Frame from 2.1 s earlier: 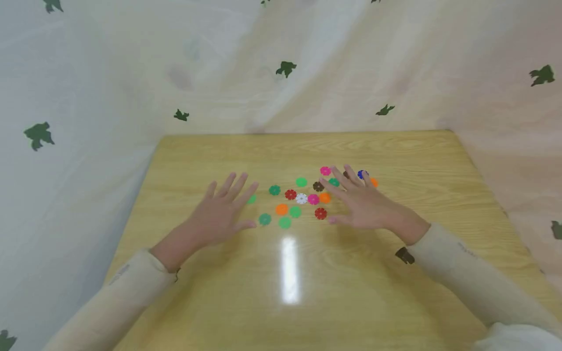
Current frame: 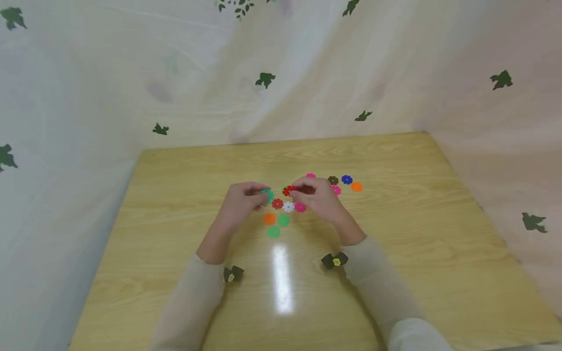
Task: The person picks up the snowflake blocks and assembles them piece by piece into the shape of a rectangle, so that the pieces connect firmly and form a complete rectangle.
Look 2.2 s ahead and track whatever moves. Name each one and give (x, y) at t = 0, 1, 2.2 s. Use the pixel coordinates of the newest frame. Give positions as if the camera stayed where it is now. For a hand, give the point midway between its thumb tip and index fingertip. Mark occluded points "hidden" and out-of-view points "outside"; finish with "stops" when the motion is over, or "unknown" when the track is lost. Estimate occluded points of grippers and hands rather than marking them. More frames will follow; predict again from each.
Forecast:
red snowflake block: (289, 191) (281, 200) (271, 181)
right hand: (291, 194) (282, 200) (283, 220)

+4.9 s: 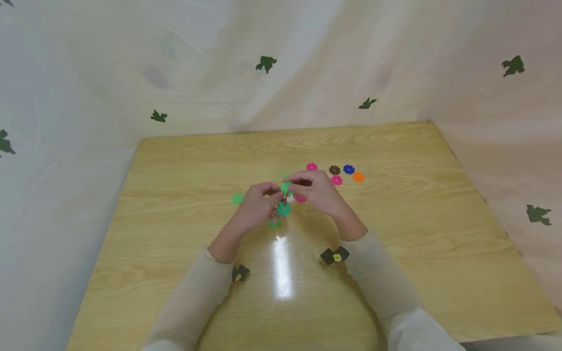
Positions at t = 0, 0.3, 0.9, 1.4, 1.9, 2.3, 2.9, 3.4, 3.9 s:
teal snowflake block: (284, 209) (282, 212) (277, 207) (275, 207) (275, 210) (274, 216) stops
white snowflake block: (291, 198) (291, 198) (288, 197) (292, 190) (291, 180) (290, 180) (289, 188) (286, 186) (284, 185)
left hand: (286, 195) (283, 194) (278, 190) (276, 188) (278, 190) (280, 194) stops
right hand: (286, 186) (285, 184) (289, 196) (291, 190) (292, 177) (292, 179) (290, 187) (286, 180) (299, 196)

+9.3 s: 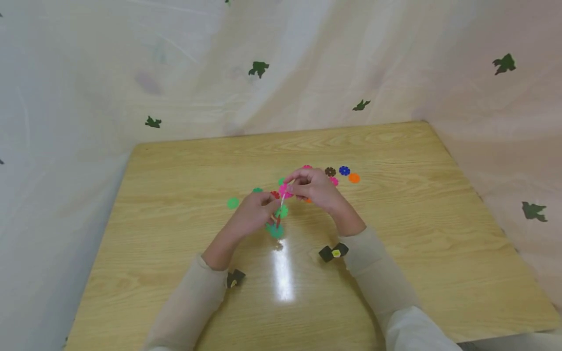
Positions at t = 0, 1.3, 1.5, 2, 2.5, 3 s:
teal snowflake block: (277, 231) (272, 239) (272, 240) (275, 247) stops
red snowflake block: (278, 221) (272, 229) (272, 230) (276, 236) stops
light green snowflake block: (282, 211) (274, 218) (273, 218) (279, 225) stops
white snowflake block: (283, 200) (275, 206) (275, 207) (281, 213) stops
pink snowflake block: (285, 190) (278, 196) (279, 197) (284, 203) stops
orange snowflake block: (308, 201) (308, 196) (308, 193) (289, 191) (286, 197) (282, 193)
right hand: (287, 186) (310, 196) (307, 194) (290, 189) (287, 194) (298, 179)

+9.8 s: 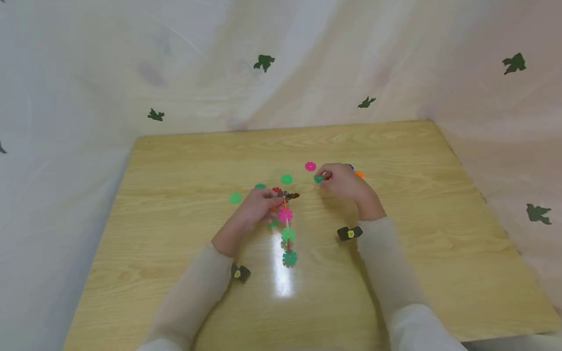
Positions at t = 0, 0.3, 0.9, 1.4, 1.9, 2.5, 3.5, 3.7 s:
teal snowflake block: (319, 178) (319, 178) (310, 192) (306, 202) stops
pink snowflake block: (337, 179) (337, 179) (337, 179) (337, 179) (337, 179) (337, 179) (335, 179) (327, 189)
right hand: (317, 181) (322, 179) (310, 196) (307, 200) (305, 200) (304, 200) (337, 183) (331, 187)

